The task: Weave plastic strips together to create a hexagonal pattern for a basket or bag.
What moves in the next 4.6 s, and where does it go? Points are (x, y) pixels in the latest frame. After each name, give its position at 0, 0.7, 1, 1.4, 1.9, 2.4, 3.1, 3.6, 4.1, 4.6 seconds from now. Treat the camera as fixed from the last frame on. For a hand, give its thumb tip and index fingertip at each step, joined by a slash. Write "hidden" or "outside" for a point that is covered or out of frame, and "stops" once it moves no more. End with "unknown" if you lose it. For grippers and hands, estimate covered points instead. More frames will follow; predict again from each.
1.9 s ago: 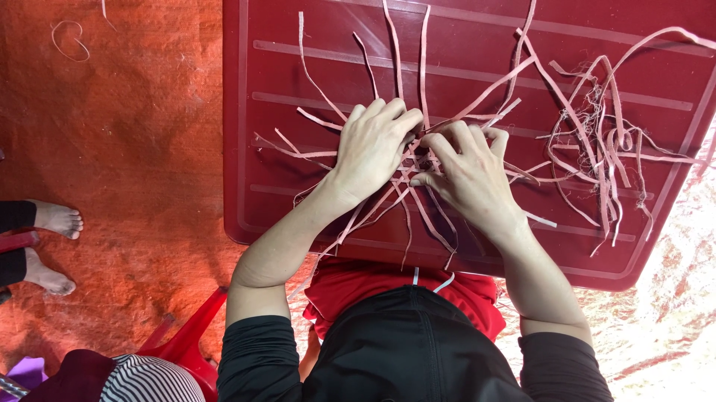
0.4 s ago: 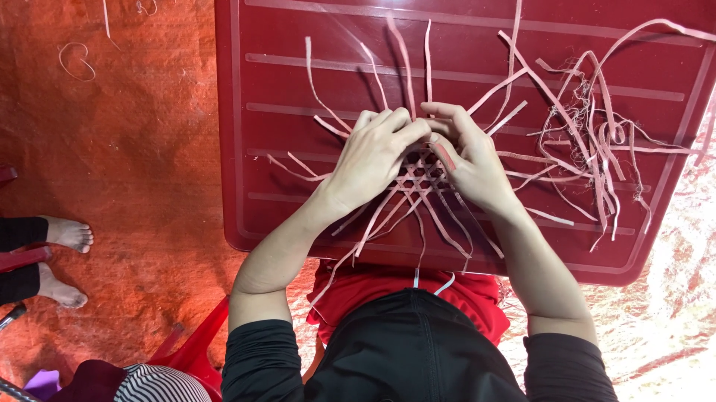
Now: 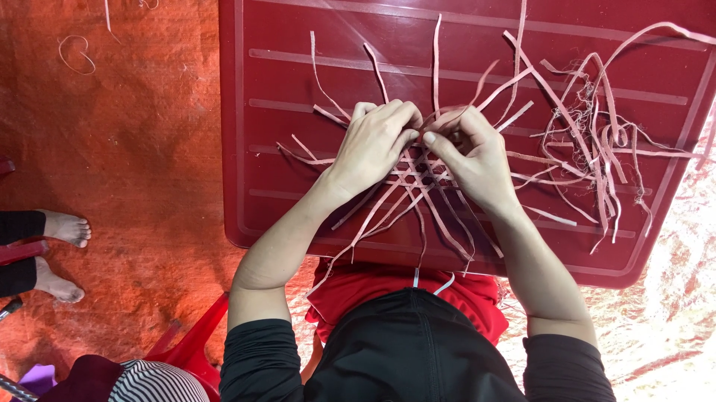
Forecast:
left hand: (419, 134)/(415, 128) (395, 172)/(396, 145) (395, 188)/(398, 151) (396, 187)/(398, 153) (397, 185)/(417, 141) (403, 190)/(416, 146) (433, 152)/(440, 132) (444, 152)/(440, 146) (428, 142)/(435, 132) (429, 144)/(427, 136)
right hand: (424, 136)/(429, 129) (430, 167)/(430, 141) (431, 184)/(430, 147) (433, 184)/(432, 154) (434, 182)/(431, 150) (435, 184)/(432, 154) (464, 148)/(450, 137) (461, 133)/(444, 114) (434, 144)/(443, 136) (426, 163)/(416, 137)

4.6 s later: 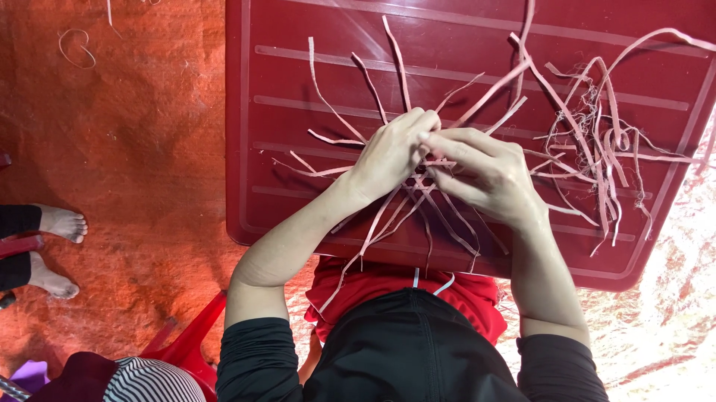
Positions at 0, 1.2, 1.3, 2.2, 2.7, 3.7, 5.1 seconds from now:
pink woven strip lattice: (424, 166) (424, 166) (425, 166) (425, 156) (425, 157) (427, 156) (429, 148)
left hand: (432, 146)/(430, 138) (435, 139)/(426, 129) (433, 138)/(428, 130) (400, 179)/(417, 132) (405, 177)/(421, 136) (408, 175)/(423, 136) (405, 162)/(427, 121)
right hand: (429, 165)/(421, 139) (443, 194)/(442, 149) (443, 194)/(443, 148) (442, 180)/(447, 136) (442, 179)/(448, 137) (445, 179)/(448, 140) (442, 177)/(449, 124)

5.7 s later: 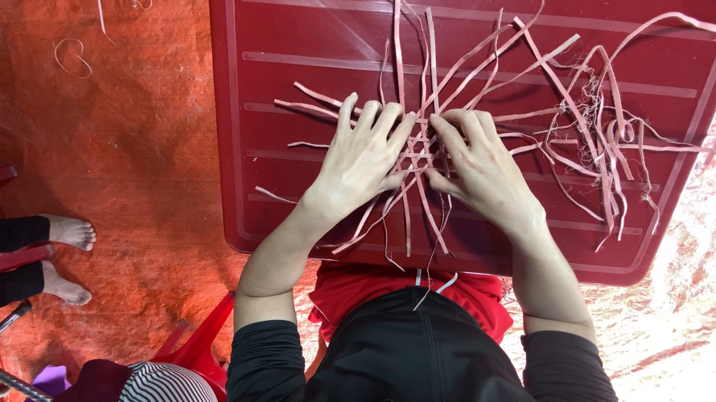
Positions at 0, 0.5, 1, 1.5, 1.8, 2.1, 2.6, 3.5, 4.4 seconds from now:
left hand: (398, 173)/(410, 119) (394, 168)/(407, 119) (395, 162)/(405, 119) (374, 185)/(403, 124) (377, 177)/(402, 124) (383, 171)/(403, 123) (384, 175)/(403, 123) (379, 173)/(400, 130) (385, 171)/(396, 140)
right hand: (429, 170)/(432, 121) (430, 170)/(431, 125) (429, 169)/(431, 127) (428, 172)/(432, 128) (423, 179)/(430, 127) (423, 171)/(428, 128) (414, 166)/(430, 130) (417, 163)/(433, 136) (435, 174)/(439, 152)

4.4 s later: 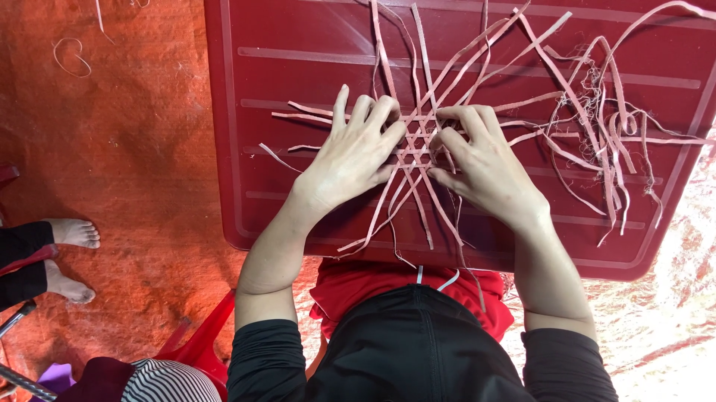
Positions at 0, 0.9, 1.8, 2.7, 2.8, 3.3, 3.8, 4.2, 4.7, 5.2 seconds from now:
left hand: (384, 166)/(394, 135) (380, 167)/(389, 148) (383, 168)/(397, 134) (383, 167)/(387, 139) (382, 166)/(386, 138) (381, 168)/(409, 111) (383, 164)/(403, 119) (391, 174)/(403, 118) (397, 162)/(407, 120) (399, 147)/(398, 137)
right hand: (434, 169)/(438, 147) (440, 166)/(438, 151) (434, 175)/(436, 124) (434, 173)/(444, 139) (434, 172)/(444, 141) (433, 174)/(439, 118) (435, 175)/(438, 124) (434, 174)/(437, 124) (425, 167)/(439, 122) (428, 164)/(440, 118)

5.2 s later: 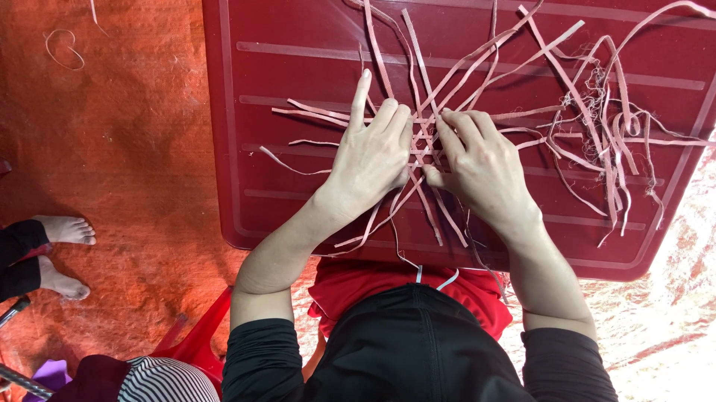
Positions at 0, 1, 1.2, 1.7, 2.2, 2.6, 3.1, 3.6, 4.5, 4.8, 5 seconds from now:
left hand: (398, 145)/(397, 135) (400, 142)/(397, 130) (403, 151)/(400, 122) (410, 161)/(401, 123) (398, 139)/(399, 128) (398, 138)/(397, 128) (394, 130)/(398, 131) (393, 126)/(397, 129) (395, 133)/(401, 128) (394, 126)/(400, 133) (399, 145)/(402, 130)
right hand: (427, 162)/(439, 116) (426, 157)/(437, 117) (429, 166)/(440, 117) (441, 168)/(441, 114) (442, 168)/(441, 113) (442, 164)/(442, 114) (441, 163)/(441, 116) (442, 160)/(441, 117) (443, 161)/(441, 120) stops

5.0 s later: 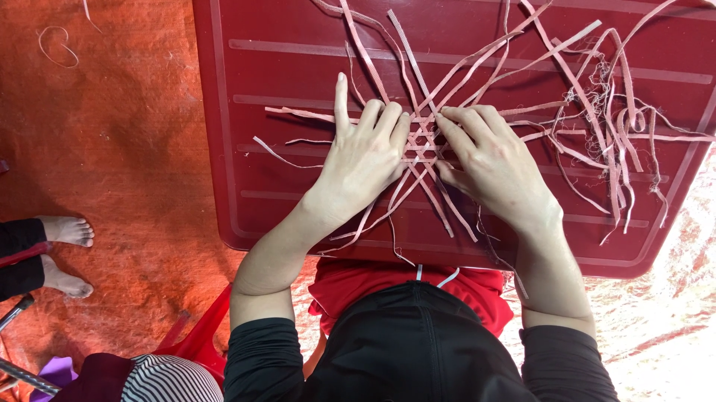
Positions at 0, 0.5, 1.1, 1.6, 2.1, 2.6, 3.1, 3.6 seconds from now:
left hand: (395, 140)/(398, 125) (388, 127)/(396, 131) (389, 122)/(393, 133) (390, 126)/(393, 134) (398, 150)/(397, 128) (396, 153)/(400, 125) (405, 173)/(397, 136) (374, 149)/(395, 108)
right hand: (439, 162)/(439, 114) (435, 163)/(439, 113) (439, 162)/(439, 115) (440, 162)/(439, 116) (440, 159)/(440, 117) (432, 168)/(438, 120) (471, 143)/(437, 116) (472, 125)/(451, 112)

